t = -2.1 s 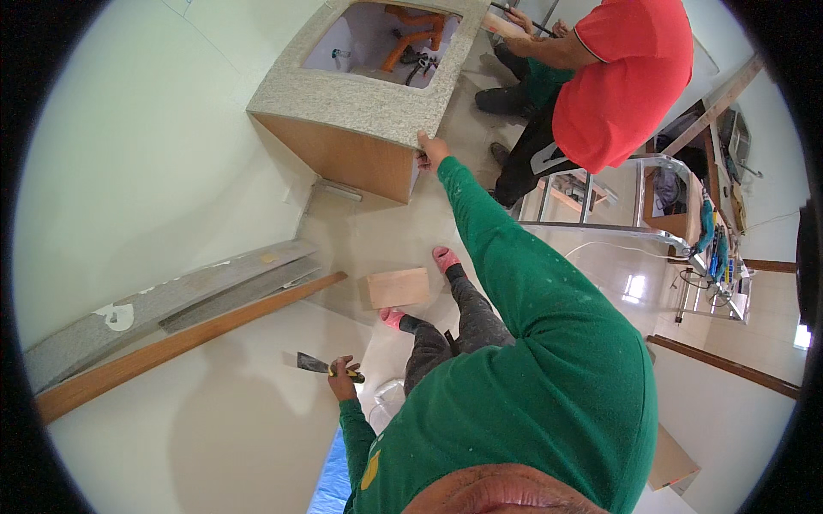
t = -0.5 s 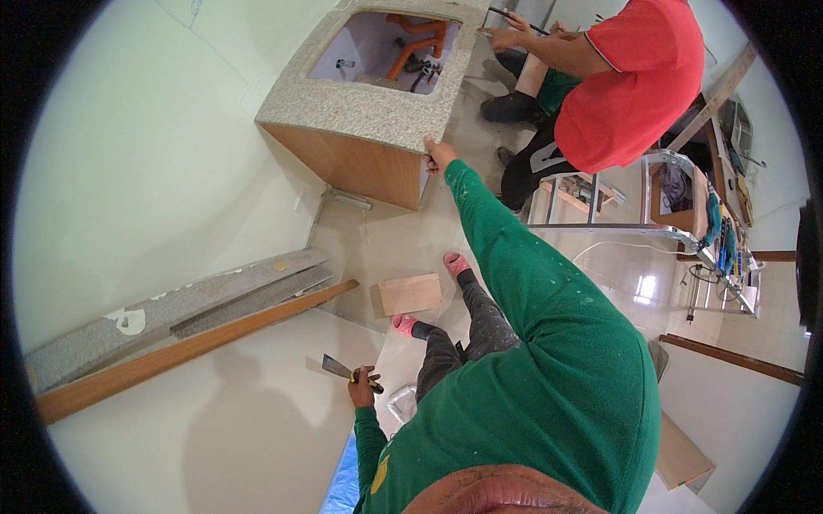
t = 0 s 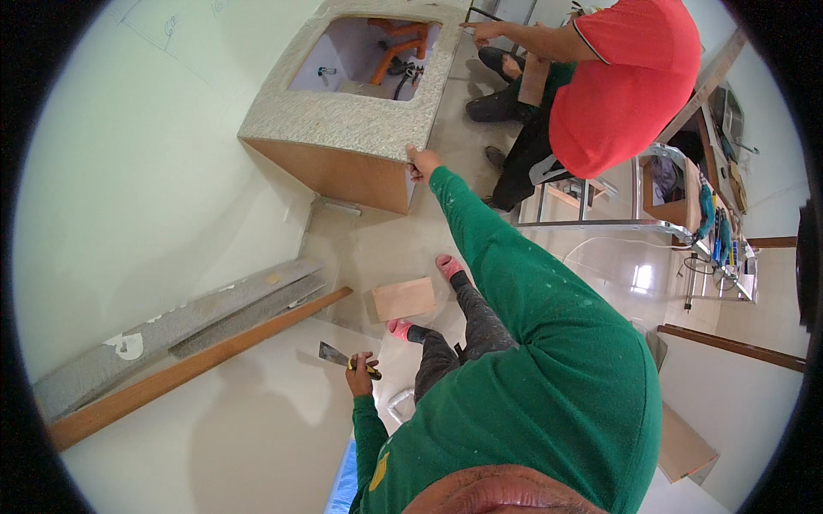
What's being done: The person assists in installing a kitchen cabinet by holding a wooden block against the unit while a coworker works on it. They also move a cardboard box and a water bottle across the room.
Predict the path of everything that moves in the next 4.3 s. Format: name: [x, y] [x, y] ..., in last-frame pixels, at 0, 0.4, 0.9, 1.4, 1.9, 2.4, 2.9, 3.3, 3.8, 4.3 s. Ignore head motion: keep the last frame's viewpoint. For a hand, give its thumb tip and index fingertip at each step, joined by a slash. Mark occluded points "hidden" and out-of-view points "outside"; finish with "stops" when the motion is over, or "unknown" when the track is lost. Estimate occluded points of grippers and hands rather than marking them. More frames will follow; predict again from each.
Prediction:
putty knife with black and yellow handle: [348, 361] [348, 352] [342, 339] [348, 337] [347, 350] [347, 358] [343, 368] [346, 356] stops
left hand: [359, 354]/[368, 355] [358, 343]/[367, 344] [351, 327]/[358, 326] [356, 325]/[362, 324] [355, 337]/[362, 336] [354, 347]/[362, 346] [350, 354]/[357, 353] [355, 345]/[360, 346] [357, 343]/[365, 345] [360, 348]/[367, 349]
right hand: [404, 144]/[407, 162] [403, 146]/[406, 164] [402, 148]/[406, 165] [402, 148]/[407, 164] [403, 148]/[408, 165] [405, 145]/[409, 163] [431, 162]/[443, 158] [502, 274]/[519, 269] [494, 349]/[508, 344] [477, 331]/[485, 317]

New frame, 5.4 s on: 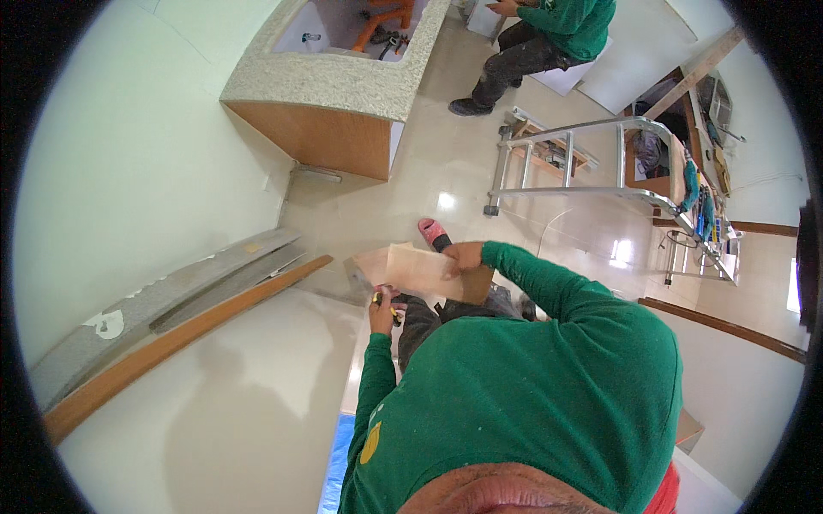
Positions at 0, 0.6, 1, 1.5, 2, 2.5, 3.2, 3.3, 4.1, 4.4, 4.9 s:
putty knife with black and yellow handle: [379, 298] [385, 179] [358, 125] [354, 111] [352, 114] [358, 112] [335, 158] [343, 184] [368, 213] [381, 163] [378, 225]
rectangular plywood block: [435, 274] [459, 162] [486, 99] [458, 65] [455, 64] [452, 68] [447, 122] [445, 127] [445, 136] [445, 136] [440, 141]
left hand: [385, 288]/[391, 291] [405, 173]/[406, 179] [374, 116]/[377, 124] [366, 104]/[356, 113] [364, 111]/[354, 119] [369, 111]/[355, 114] [352, 150]/[351, 156] [361, 179]/[361, 185] [385, 211]/[385, 215] [401, 161]/[400, 165] [395, 222]/[393, 226]
right hand: [452, 278]/[442, 265] [492, 185]/[477, 182] [506, 123]/[498, 121] [468, 83]/[463, 82] [464, 81]/[458, 81] [458, 90]/[450, 90] [461, 170]/[450, 170] [462, 169]/[451, 169] [465, 157]/[459, 152] [462, 164]/[456, 158] [454, 173]/[448, 166]

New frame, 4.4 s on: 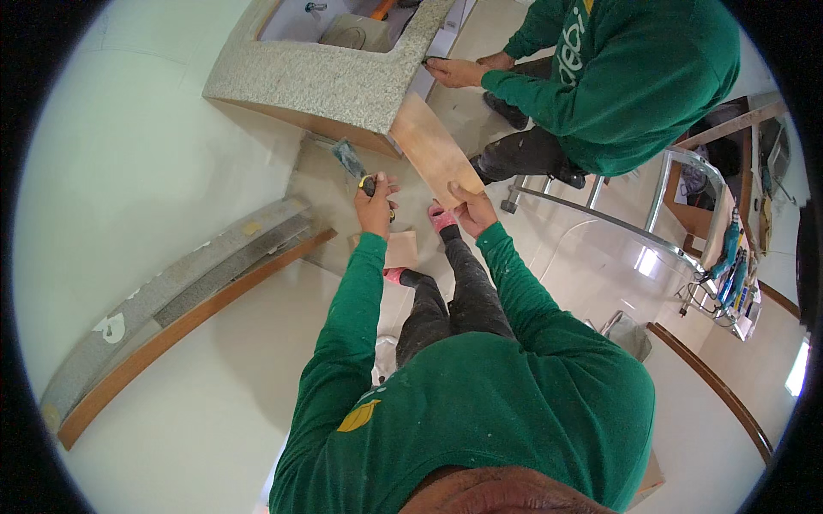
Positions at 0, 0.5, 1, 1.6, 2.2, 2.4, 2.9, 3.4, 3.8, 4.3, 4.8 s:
putty knife with black and yellow handle: [360, 176] [359, 235] [348, 251] [351, 250] [350, 247] [351, 247] [353, 252] [359, 252] [369, 242] [373, 250] [395, 262]
rectangular plywood block: [436, 152] [429, 157] [434, 155] [430, 158] [440, 129] [452, 104] [464, 72] [474, 56] [489, 44] [475, 40] [481, 47]
left hand: [382, 176]/[384, 178] [376, 235]/[376, 235] [365, 251]/[365, 251] [367, 248]/[368, 249] [365, 247]/[365, 247] [366, 246]/[365, 247] [368, 252]/[369, 253] [373, 253]/[372, 255] [382, 242]/[381, 243] [385, 247]/[387, 250] [410, 263]/[411, 266]
right hand: [455, 183]/[452, 172] [446, 192]/[443, 179] [449, 188]/[444, 179] [446, 193]/[442, 181] [453, 163]/[451, 152] [460, 136]/[458, 127] [479, 102]/[472, 95] [501, 101]/[499, 99] [520, 79]/[515, 78] [498, 67]/[493, 61] [494, 76]/[495, 68]

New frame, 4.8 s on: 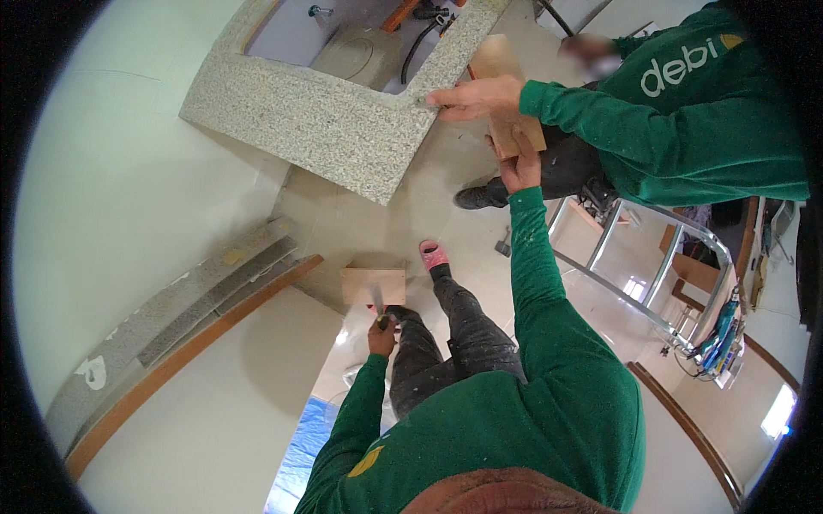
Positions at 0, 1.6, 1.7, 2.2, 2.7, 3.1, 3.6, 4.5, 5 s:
putty knife with black and yellow handle: [382, 314] [427, 398] [455, 382] [396, 405] [375, 411] [381, 416] [395, 434] stops
rectangular plywood block: [507, 93] [461, 352] [465, 351] [417, 383] [439, 376] [433, 389] [431, 418] stops
left hand: [397, 318]/[398, 319] [434, 399]/[433, 396] [455, 391]/[448, 387] [403, 402]/[410, 403] [380, 405]/[391, 404] [384, 410]/[394, 405] [395, 427]/[407, 423] stops
right hand: [518, 132]/[519, 120] [479, 356]/[478, 349] [479, 357]/[478, 350] [436, 394]/[437, 384] [457, 389]/[456, 379] [457, 402]/[454, 390] [454, 424]/[451, 412] stops

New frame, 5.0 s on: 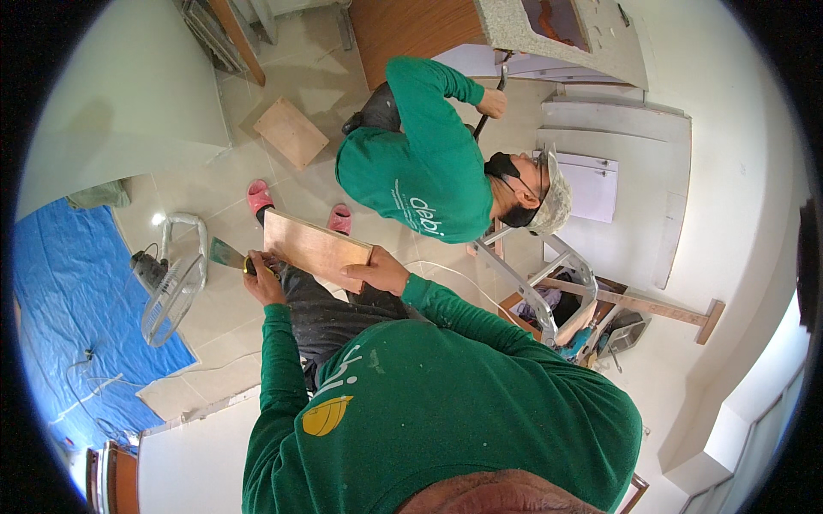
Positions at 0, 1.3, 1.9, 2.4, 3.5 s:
putty knife with black and yellow handle: [242, 262] [242, 256] [202, 210] [48, 180] hidden
rectangular plywood block: [319, 251] [317, 243] [375, 158] [391, 204] [384, 201]
left hand: [251, 251]/[265, 256] [250, 245]/[265, 250] [222, 201]/[232, 207] [71, 136]/[77, 119] unknown
right hand: [345, 273]/[339, 257] [342, 265]/[338, 250] [400, 204]/[397, 191] [415, 253]/[410, 228] [419, 248]/[410, 216]

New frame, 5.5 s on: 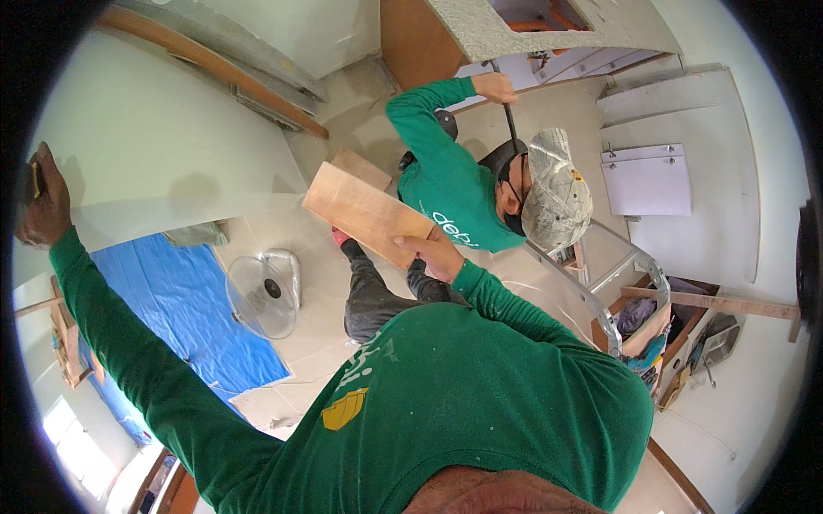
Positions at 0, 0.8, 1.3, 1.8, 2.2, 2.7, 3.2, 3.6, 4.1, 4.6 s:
putty knife with black and yellow handle: hidden hidden hidden hidden hidden hidden hidden hidden [122, 198] [130, 165]
rectangular plywood block: [368, 216] [362, 213] [361, 213] [361, 209] [364, 203] [373, 202] [368, 203] [384, 67] outside outside
right hand: [400, 238]/[396, 223] [396, 237]/[392, 221] [395, 239]/[390, 221] [395, 230]/[391, 219] [395, 228]/[391, 216] [404, 228]/[401, 214] [399, 227]/[394, 209] [389, 87]/[390, 86] outside outside

